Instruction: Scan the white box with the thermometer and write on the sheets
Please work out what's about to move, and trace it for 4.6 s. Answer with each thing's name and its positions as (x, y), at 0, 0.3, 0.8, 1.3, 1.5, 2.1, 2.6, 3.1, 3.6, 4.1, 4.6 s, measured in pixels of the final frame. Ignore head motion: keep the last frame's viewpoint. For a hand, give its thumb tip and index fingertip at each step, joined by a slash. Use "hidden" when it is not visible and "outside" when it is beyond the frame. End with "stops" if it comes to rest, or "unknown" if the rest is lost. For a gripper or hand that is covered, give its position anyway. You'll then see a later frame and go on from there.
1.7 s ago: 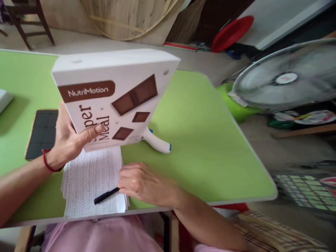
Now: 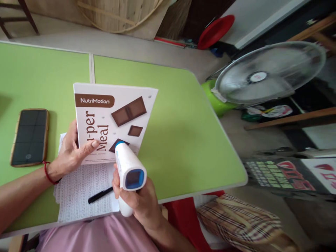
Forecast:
white NutriMotion box: (112, 124) (113, 124) (114, 124) (113, 123) (113, 124) (107, 100) (94, 98) (98, 90) stops
white and blue infrared thermometer: (129, 175) (128, 175) (128, 176) (128, 176) (130, 177) (128, 186) (127, 184) (130, 180) (134, 146) (135, 130) (135, 130)
black pen: (102, 195) (102, 195) (102, 195) (102, 195) (102, 195) (102, 195) (102, 195) (102, 195) (102, 195) (102, 195) (166, 165)
left hand: (100, 140)/(93, 122) (100, 140)/(93, 121) (100, 141)/(93, 121) (100, 142)/(96, 127) (101, 142)/(95, 123) (95, 134)/(83, 110) (87, 129)/(78, 104) (95, 143)/(97, 133) (107, 167)/(108, 151) (107, 168)/(108, 150) (108, 173)/(109, 149)
right hand: (115, 189)/(116, 180) (114, 191)/(116, 187) (112, 189)/(116, 187) (111, 189)/(114, 181) (113, 190)/(115, 179) (128, 195)/(130, 197) (128, 193)/(138, 201) (130, 189)/(137, 196) (138, 153)/(133, 140) (128, 169)/(124, 167) (147, 160)/(151, 162)

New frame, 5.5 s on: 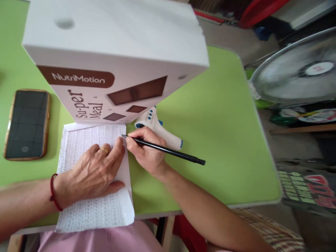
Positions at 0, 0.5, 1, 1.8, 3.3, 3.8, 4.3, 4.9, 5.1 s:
black pen: (165, 149) (164, 150) (165, 150) (167, 150) (169, 150) (170, 149) (168, 150) (183, 161) (147, 195)
right hand: (128, 137)/(131, 141) (127, 137)/(130, 143) (129, 136)/(131, 141) (131, 136)/(132, 141) (132, 137)/(135, 142) (132, 136)/(134, 141) (131, 136)/(134, 141) (140, 139)/(140, 140) (145, 155)/(138, 160)

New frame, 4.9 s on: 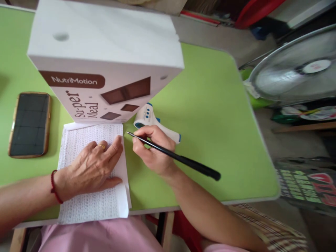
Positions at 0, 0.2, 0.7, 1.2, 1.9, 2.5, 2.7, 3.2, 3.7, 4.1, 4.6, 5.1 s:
white NutriMotion box: (106, 67) (106, 67) (106, 67) (106, 67) (112, 97) (111, 98) (112, 98) (113, 103) (114, 100) stops
white and blue infrared thermometer: (154, 123) (154, 123) (154, 123) (154, 123) (154, 123) (155, 127) (185, 114) (132, 171) (130, 167) (130, 168) (129, 168) (127, 169)
black pen: (172, 155) (141, 188) (115, 188) (107, 197) (108, 197) (101, 189) stops
left hand: (117, 174)/(121, 145) (115, 177)/(120, 146) (92, 194)/(116, 153) unknown
right hand: (136, 136)/(135, 137) (141, 152)/(134, 156) (137, 173)/(138, 184) (120, 186)/(122, 194) (118, 187)/(123, 192) (148, 134)/(152, 118) (163, 133)/(171, 118) (118, 189)/(120, 182) (115, 184)/(119, 178) (114, 184)/(118, 180) (113, 183)/(118, 180) (110, 185)/(115, 177)

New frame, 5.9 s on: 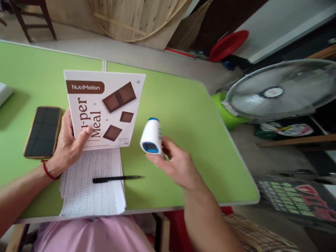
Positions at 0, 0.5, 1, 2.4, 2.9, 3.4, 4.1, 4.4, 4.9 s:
white NutriMotion box: (103, 109) (111, 101) (106, 92) stops
white and blue infrared thermometer: (152, 139) (144, 139) (151, 137) stops
black pen: (118, 178) (118, 178) (115, 178) (145, 145) (145, 145) (145, 145) (147, 144) (146, 144) (150, 144)
left hand: (92, 129)/(83, 109) (97, 127)/(80, 98) (103, 144)/(102, 122) (112, 177)/(117, 152) stops
right hand: (145, 155)/(147, 144) (144, 146)/(145, 133) (131, 172)/(133, 179) (122, 140)/(125, 144) (122, 141)/(125, 145) (123, 140)/(126, 145) (124, 140)/(128, 144) (124, 140)/(127, 144) (127, 139)/(130, 144)

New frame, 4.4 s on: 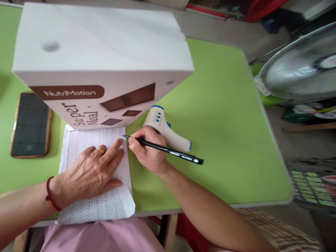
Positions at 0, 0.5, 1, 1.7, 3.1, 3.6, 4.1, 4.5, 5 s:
white NutriMotion box: (103, 72) (103, 72) (103, 72) (103, 72) (103, 72) (103, 72) (105, 77) (106, 101) (107, 102)
black pen: (164, 148) (170, 148) (167, 149) (168, 148) (120, 183) (117, 190) (114, 200) (113, 199) (120, 203)
left hand: (116, 178)/(121, 151) (116, 177)/(121, 152) (115, 178)/(120, 153) (115, 177)/(120, 153) (111, 166)/(119, 153) (93, 144)/(94, 133) (89, 115)/(71, 83) (93, 135)/(77, 103) (97, 139)/(89, 118)
right hand: (131, 137)/(135, 143) (134, 137)/(138, 142) (133, 136)/(137, 143) (134, 137)/(137, 142) (144, 165)/(144, 176) (138, 176)/(139, 184) (132, 181)/(140, 191) (130, 182)/(138, 191) (136, 182)/(140, 180)

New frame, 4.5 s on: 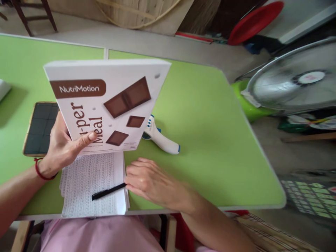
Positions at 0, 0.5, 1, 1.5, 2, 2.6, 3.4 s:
white and blue infrared thermometer: (159, 138) (159, 138) (163, 124) (123, 162) (123, 163) (124, 163) (128, 162)
black pen: (111, 190) (117, 191) (101, 198) stops
left hand: (96, 132)/(84, 107) (99, 137)/(93, 120) stops
right hand: (127, 180)/(135, 188) (132, 178)/(136, 177) (155, 136)/(160, 127) (109, 178)/(115, 171) (108, 179)/(116, 174) (109, 178)/(116, 175) (113, 181)/(119, 173)

